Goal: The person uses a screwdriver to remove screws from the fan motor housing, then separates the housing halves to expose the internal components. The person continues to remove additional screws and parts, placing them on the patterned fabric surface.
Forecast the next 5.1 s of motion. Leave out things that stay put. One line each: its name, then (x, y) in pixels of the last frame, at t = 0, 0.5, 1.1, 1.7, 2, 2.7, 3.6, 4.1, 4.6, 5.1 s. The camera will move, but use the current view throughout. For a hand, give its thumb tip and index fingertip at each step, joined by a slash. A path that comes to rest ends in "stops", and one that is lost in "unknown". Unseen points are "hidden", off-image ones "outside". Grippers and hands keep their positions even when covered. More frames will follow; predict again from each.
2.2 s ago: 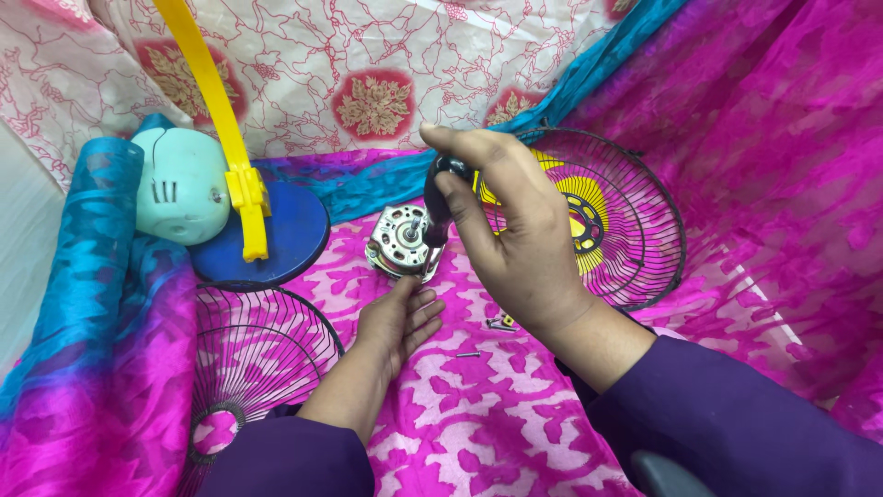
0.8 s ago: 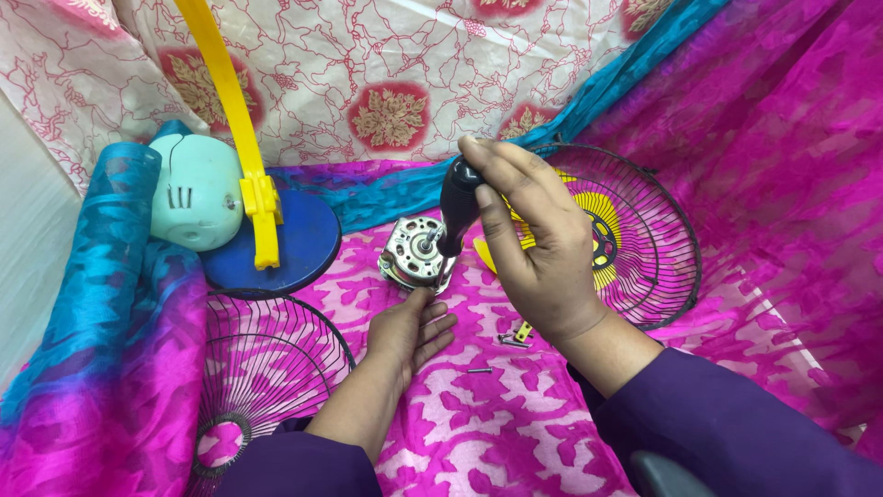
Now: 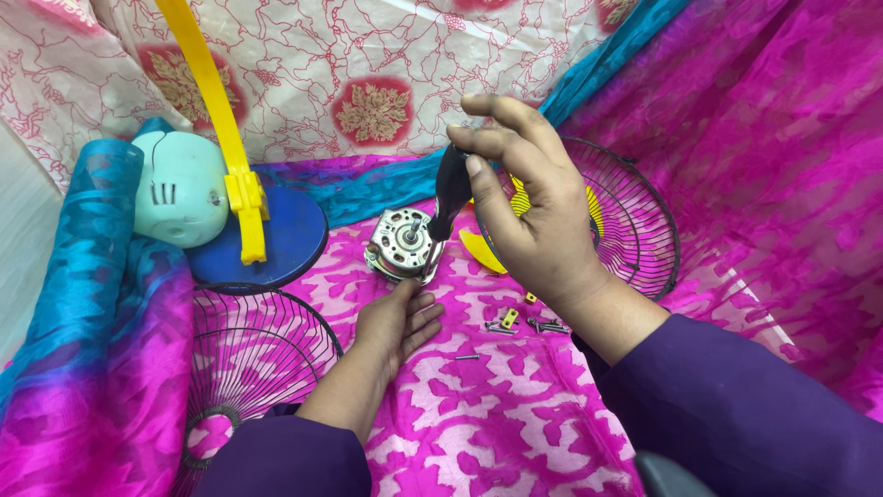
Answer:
right hand: (468, 161)/(456, 130) (470, 167)/(453, 131) (444, 175)/(440, 147) (429, 180)/(448, 156) (453, 178)/(450, 153) (431, 189)/(460, 157) (438, 180)/(459, 142) (433, 177)/(445, 149) (430, 173)/(439, 147) (428, 180)/(440, 154)

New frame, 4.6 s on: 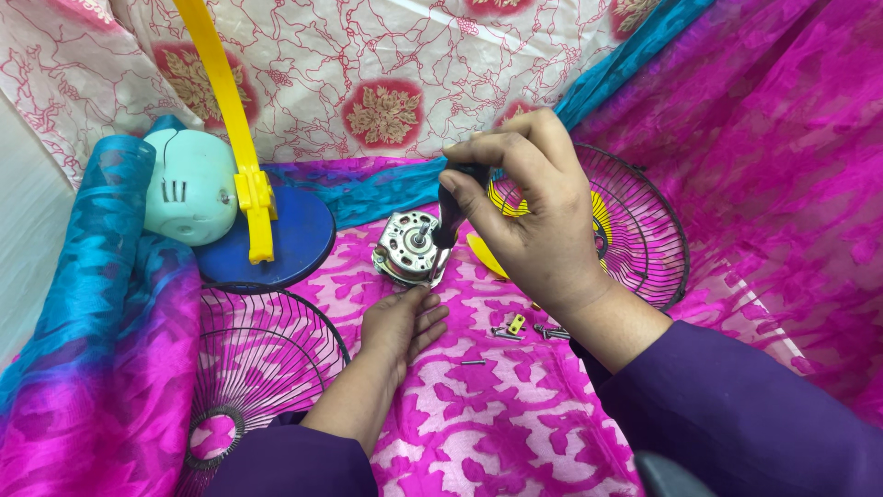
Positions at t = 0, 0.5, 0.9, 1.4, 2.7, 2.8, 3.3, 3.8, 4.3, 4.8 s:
right hand: (444, 176)/(455, 150) (443, 183)/(456, 158) (451, 188)/(443, 155) (461, 181)/(450, 145) (443, 191)/(466, 162) (440, 189)/(458, 153) (445, 189)/(470, 157) (444, 196)/(472, 165) (434, 205)/(464, 171) (438, 200)/(457, 164)

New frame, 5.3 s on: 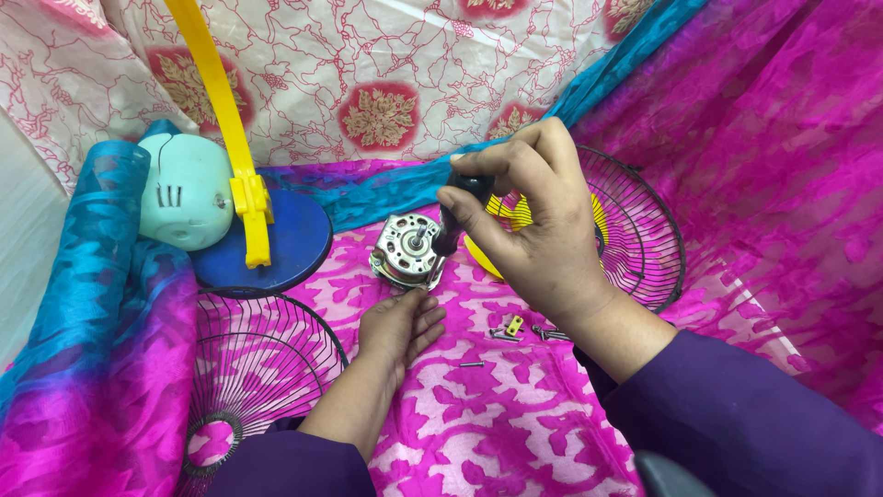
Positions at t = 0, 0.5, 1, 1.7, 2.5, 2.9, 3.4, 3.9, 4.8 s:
left hand: (420, 291)/(427, 296) (420, 291)/(428, 295) (420, 290)/(426, 295) (419, 291)/(427, 295) (421, 289)/(428, 294) (421, 290)/(428, 296) (426, 293)/(414, 289) (438, 297)/(399, 194) (418, 293)/(435, 245)
right hand: (449, 198)/(464, 161) (442, 196)/(456, 164) (453, 185)/(473, 161) (479, 180)/(474, 154) (450, 195)/(470, 167) (460, 195)/(477, 166) (483, 178)/(480, 158) (479, 181)/(480, 158) (470, 170)/(472, 143)

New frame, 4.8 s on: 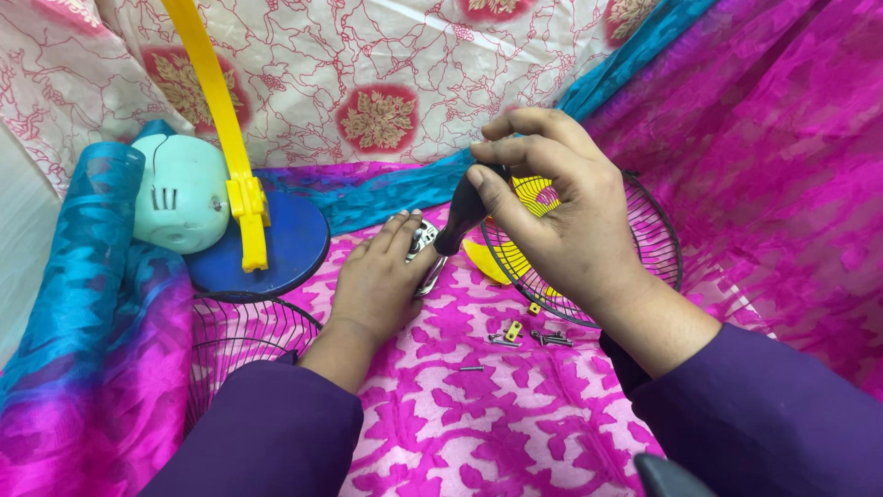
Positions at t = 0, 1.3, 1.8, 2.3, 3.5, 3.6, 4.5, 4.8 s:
black-handled screwdriver: (461, 217) (438, 210) (421, 213) (422, 208) (353, 174) (359, 178) (351, 200) (356, 205)
silver metal fan motor: (417, 251) (418, 244) (392, 244) hidden (379, 246) (382, 247) (389, 254) (390, 255)
left hand: (416, 296)/(432, 247) (465, 256)/(443, 202) (444, 245)/(376, 95) (443, 225)/(448, 152) (339, 113)/(321, 76) (350, 127)/(331, 86) (348, 156)/(323, 113) (349, 161)/(327, 120)
right hand: (474, 173)/(476, 146) (457, 206)/(454, 145) (450, 322)/(451, 297) (431, 296)/(409, 301) (424, 276)/(429, 243) (421, 281)/(425, 249) (418, 286)/(403, 282) (431, 281)/(417, 283)

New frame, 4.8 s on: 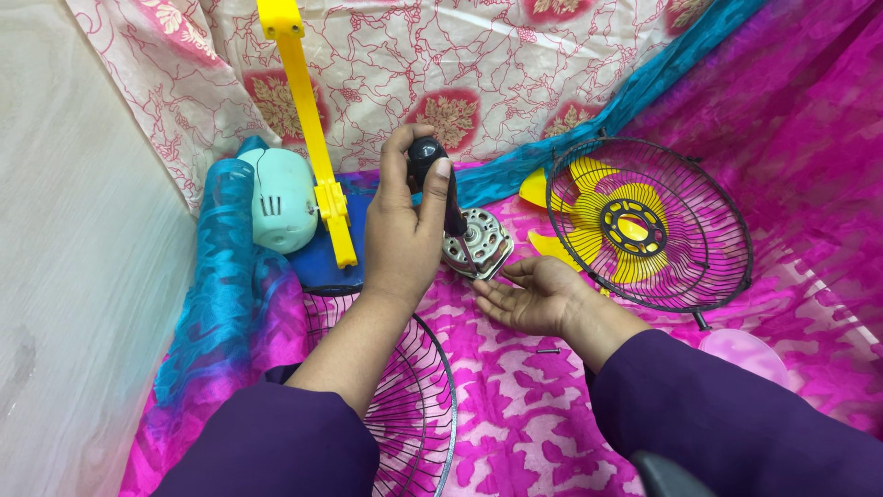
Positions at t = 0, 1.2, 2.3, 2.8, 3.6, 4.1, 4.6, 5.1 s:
left hand: (442, 164)/(421, 130) (456, 165)/(416, 175) (476, 169)/(435, 166) (473, 181)/(454, 153) (454, 175)/(437, 156) (458, 176)/(444, 153) (477, 194)/(449, 168) (487, 194)/(451, 142)
right hand: (504, 270)/(490, 273) (495, 267)/(473, 281) (495, 265)/(469, 284) (504, 261)/(470, 284) (506, 263)/(472, 284) (510, 268)/(474, 282) (508, 258)/(467, 285) (519, 268)/(477, 282)

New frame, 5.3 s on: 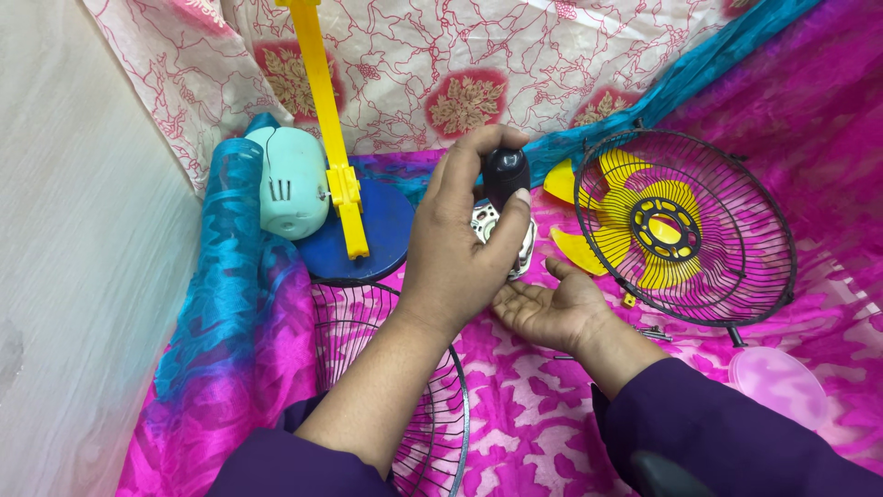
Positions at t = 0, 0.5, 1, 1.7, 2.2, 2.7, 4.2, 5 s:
black-handled screwdriver: (504, 189) (508, 179) (516, 188) (502, 183) (504, 180) (415, 204) (507, 295) (507, 295)
silver metal fan motor: (502, 236) (513, 238) (516, 237) (508, 234) (505, 235) (491, 221) (500, 215) (494, 220)
left hand: (519, 199)/(507, 133) (516, 191)/(505, 125) (502, 175)/(519, 128) (512, 182)/(498, 121) (496, 174)/(488, 126) (403, 195)/(358, 173) (495, 260)/(478, 239) (508, 245)/(467, 216)
right hand: (548, 257)/(498, 274) (562, 259)/(519, 268) (541, 255)/(511, 261) (539, 253)/(502, 260) (540, 245)/(505, 262) (515, 273)/(533, 204) (538, 253)/(547, 213) (515, 265)/(507, 213)

